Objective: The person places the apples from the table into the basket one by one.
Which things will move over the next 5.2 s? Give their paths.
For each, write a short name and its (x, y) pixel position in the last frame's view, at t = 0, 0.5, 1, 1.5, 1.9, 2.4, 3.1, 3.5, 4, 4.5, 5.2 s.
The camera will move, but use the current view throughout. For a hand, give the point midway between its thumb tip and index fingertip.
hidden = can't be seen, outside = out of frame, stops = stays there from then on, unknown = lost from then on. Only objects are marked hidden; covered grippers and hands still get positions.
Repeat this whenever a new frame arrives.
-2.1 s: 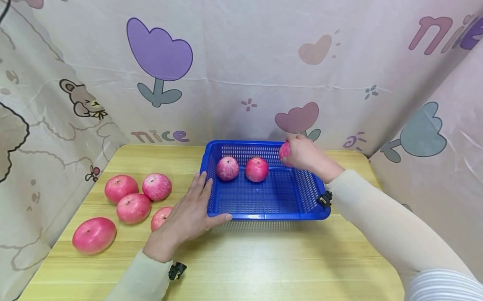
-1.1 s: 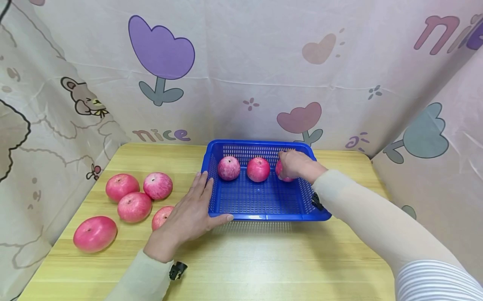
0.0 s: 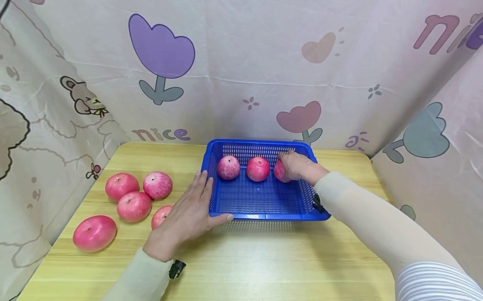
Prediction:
right hand: (276, 166) (275, 165) (276, 165) (278, 166) (278, 165) (282, 160) (296, 157) (303, 161) (306, 168) (308, 177) (306, 194)

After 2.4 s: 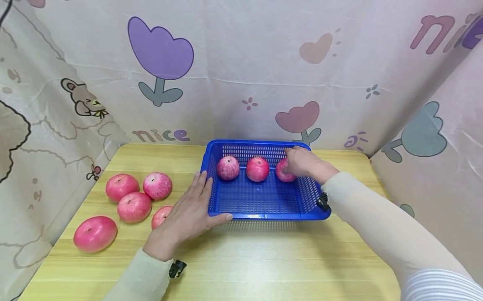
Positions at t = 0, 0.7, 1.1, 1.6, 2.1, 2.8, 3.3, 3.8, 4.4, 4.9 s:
right hand: (281, 160) (295, 157) (302, 161) (305, 168) (307, 177) (305, 193) (303, 198) (302, 198) unknown

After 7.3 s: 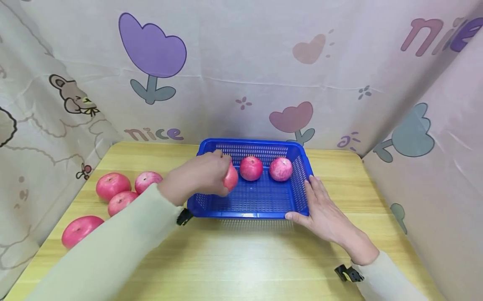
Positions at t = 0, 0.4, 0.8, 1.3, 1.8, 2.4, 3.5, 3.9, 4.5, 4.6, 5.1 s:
light red apple: (225, 177) (236, 180) (236, 182) stops
left hand: (221, 175) (236, 176) (235, 181) (238, 178) (241, 176) (243, 175) (239, 178) (238, 176) (224, 165) (216, 164) (151, 161)

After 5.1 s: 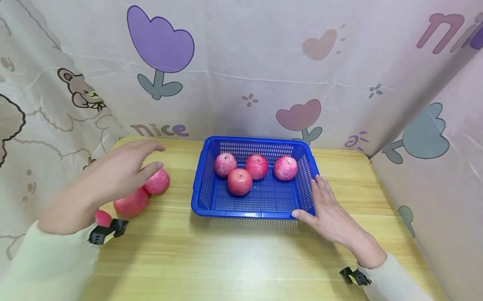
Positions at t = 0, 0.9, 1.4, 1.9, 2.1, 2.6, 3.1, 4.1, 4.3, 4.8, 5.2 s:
deep pink apple: (94, 226) (94, 226) (93, 226) (98, 228) (101, 230) (108, 229) (105, 229) (180, 178) (211, 171) (259, 171) (272, 174)
left hand: (156, 157) (93, 209) (93, 222) (90, 226) (95, 226) (100, 229) (98, 228) (178, 179) (207, 171) (257, 170) (273, 173)

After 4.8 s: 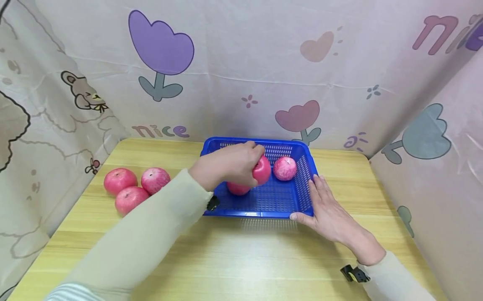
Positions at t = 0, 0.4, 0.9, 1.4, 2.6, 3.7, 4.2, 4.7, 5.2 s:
deep pink apple: (257, 171) (270, 174) (271, 178) (271, 182) stops
left hand: (256, 170) (272, 173) (272, 175) (270, 182) (274, 182) (270, 181) (268, 174) (262, 173) (242, 164)

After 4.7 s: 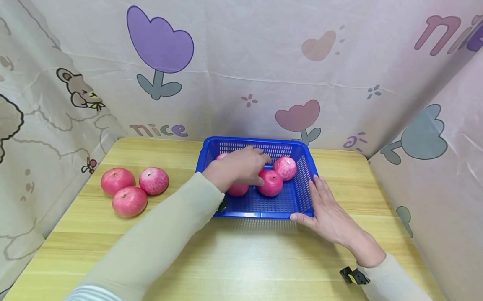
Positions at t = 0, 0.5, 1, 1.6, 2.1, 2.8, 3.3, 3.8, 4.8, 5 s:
left hand: (263, 173) (243, 164) (209, 160) (151, 169) (132, 186) (131, 195) (127, 202) (128, 206) (124, 204) (130, 197)

